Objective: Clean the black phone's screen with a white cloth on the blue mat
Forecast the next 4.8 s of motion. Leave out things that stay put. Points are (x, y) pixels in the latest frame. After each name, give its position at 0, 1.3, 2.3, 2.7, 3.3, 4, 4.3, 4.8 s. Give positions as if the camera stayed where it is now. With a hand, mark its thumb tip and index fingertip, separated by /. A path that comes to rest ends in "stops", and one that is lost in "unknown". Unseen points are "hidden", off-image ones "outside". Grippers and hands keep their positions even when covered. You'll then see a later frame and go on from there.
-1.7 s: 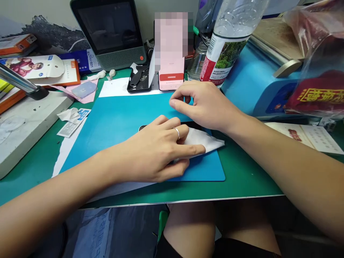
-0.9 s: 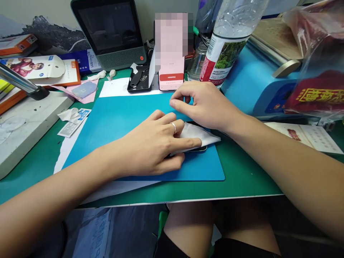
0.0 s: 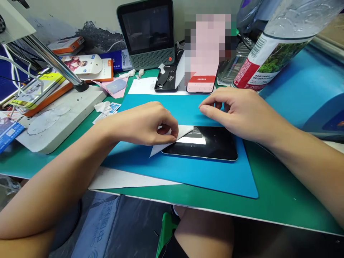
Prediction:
white cleaning cloth: (171, 138) (181, 152) (181, 139) (178, 138) (164, 139) (179, 130) (176, 134) (183, 129)
left hand: (175, 139)/(174, 143) (174, 108)/(173, 120) (173, 105)/(173, 119) (169, 95)/(172, 111) (170, 95)/(174, 110) (172, 96)/(175, 112) (171, 95)/(175, 111) (169, 93)/(172, 111)
right hand: (201, 109)/(200, 115) (191, 163)/(191, 165) (192, 139)/(185, 137) (189, 145)/(178, 137) (178, 152)/(169, 141) (189, 137)/(178, 128) (188, 140)/(178, 131) (191, 125)/(185, 128)

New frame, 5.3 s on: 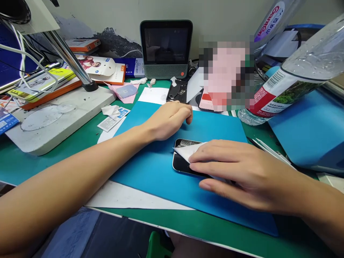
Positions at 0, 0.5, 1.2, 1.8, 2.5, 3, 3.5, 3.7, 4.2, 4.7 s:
white cleaning cloth: (190, 153) (192, 153) (219, 131) (208, 128) stops
clear glass screen protector: (203, 158) (203, 158) (203, 158) (203, 158) (203, 158) (203, 158) (203, 158) (203, 158) (203, 158) (215, 160)
left hand: (189, 109)/(187, 126) (191, 111)/(189, 128) (198, 121)/(194, 126) (177, 178)/(180, 142) (178, 173)/(173, 141) (178, 174)/(173, 143) (177, 175)/(174, 144) (178, 175)/(174, 144) (181, 169)/(178, 143) (181, 170)/(186, 139)
right hand: (205, 180)/(190, 173) (194, 163)/(189, 154) (219, 125)/(214, 126) (186, 146)/(179, 144) (180, 138)/(178, 143) (179, 137)/(179, 144) (180, 136)/(178, 144) (180, 136)/(179, 143) (182, 138)/(180, 142) (211, 122)/(197, 130)

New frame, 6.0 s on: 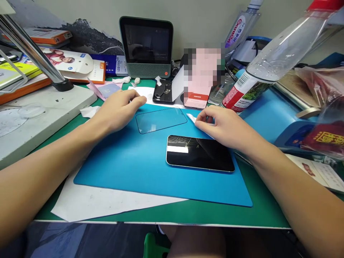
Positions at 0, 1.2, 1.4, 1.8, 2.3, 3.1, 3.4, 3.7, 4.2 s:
white cleaning cloth: (198, 121) (178, 155) (171, 158) (171, 152) (173, 151) (208, 151) (175, 146) (180, 156) (214, 160)
left hand: (145, 97)/(141, 107) (163, 183)/(179, 132) (164, 178)/(180, 122) (164, 180)/(183, 123) (167, 183)/(187, 124) (170, 176)/(186, 123) (162, 174)/(184, 107) (167, 175)/(183, 118) (166, 175)/(185, 122)
right hand: (197, 121)/(198, 124) (175, 225)/(175, 169) (157, 200)/(171, 148) (147, 199)/(166, 144) (151, 197)/(168, 142) (195, 191)/(207, 141) (142, 189)/(170, 135) (143, 207)/(167, 146) (203, 202)/(213, 150)

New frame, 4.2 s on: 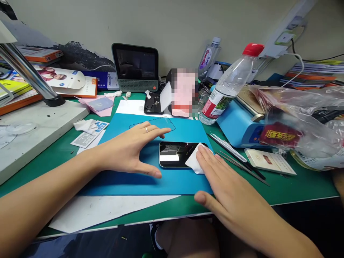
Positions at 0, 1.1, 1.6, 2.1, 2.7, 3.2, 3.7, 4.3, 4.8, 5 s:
white cleaning cloth: (198, 158) (194, 151) (168, 156) (205, 170) (197, 152) (163, 157) (194, 171) (195, 147) (158, 148) (159, 154)
left hand: (161, 176)/(173, 129) (163, 180)/(173, 129) (161, 157)/(170, 128) (164, 168)/(171, 131) (158, 140)/(172, 126) (153, 136)/(166, 124) (153, 137)/(165, 126) (158, 136)/(166, 126) (151, 129)/(163, 122) (148, 127)/(161, 122)
right hand: (193, 195)/(197, 150) (182, 180)/(193, 145) (135, 206)/(159, 149) (199, 209)/(204, 161) (183, 178)/(195, 142) (135, 200)/(156, 148) (181, 212)/(189, 161) (186, 167)/(196, 138) (124, 181)/(153, 136) (127, 200)/(150, 149)

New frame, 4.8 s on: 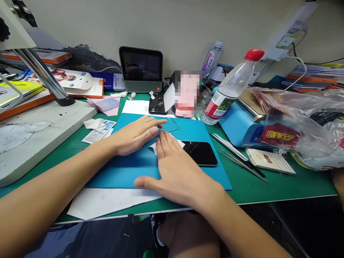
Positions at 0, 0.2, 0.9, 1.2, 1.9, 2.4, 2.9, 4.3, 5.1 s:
white cleaning cloth: (163, 146) (165, 152) (205, 157) (197, 144) (167, 160) (206, 159) (178, 147) (188, 130) (188, 130)
clear glass screen protector: (160, 126) (160, 126) (160, 126) (160, 126) (160, 126) (160, 126) (160, 126) (163, 122) (195, 128)
left hand: (158, 128)/(168, 122) (156, 126)/(165, 122) (161, 130)/(168, 124) (161, 130)/(170, 123) (157, 128)/(159, 114) (161, 138)/(153, 102) (157, 136)/(151, 114) (160, 130)/(156, 104) (188, 144)/(186, 109)
right hand: (134, 176)/(158, 135) (136, 193)/(155, 147) (199, 182)/(202, 148) (180, 163)/(195, 138) (143, 208)/(159, 153) (200, 190)/(204, 150) (155, 181)/(172, 142) (190, 125)/(186, 116) (222, 122)/(199, 124)

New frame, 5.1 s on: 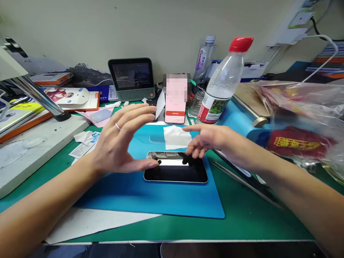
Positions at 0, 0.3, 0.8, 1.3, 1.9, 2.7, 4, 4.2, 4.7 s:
clear glass screen protector: (169, 138) (174, 157) (174, 165) stops
left hand: (160, 158)/(157, 117) (146, 179)/(155, 139) (147, 177)/(152, 153) (148, 178)/(153, 154) (149, 177)/(156, 154) (148, 177)/(156, 154) (149, 177)/(155, 154) (149, 175)/(156, 154) (147, 175)/(156, 152)
right hand: (196, 130)/(180, 131) (200, 171)/(188, 135) (197, 185)/(179, 146) (201, 185)/(182, 145) (202, 186)/(186, 150) (201, 186)/(189, 154) (204, 187)/(188, 153) (204, 187)/(189, 154) (204, 189)/(188, 153)

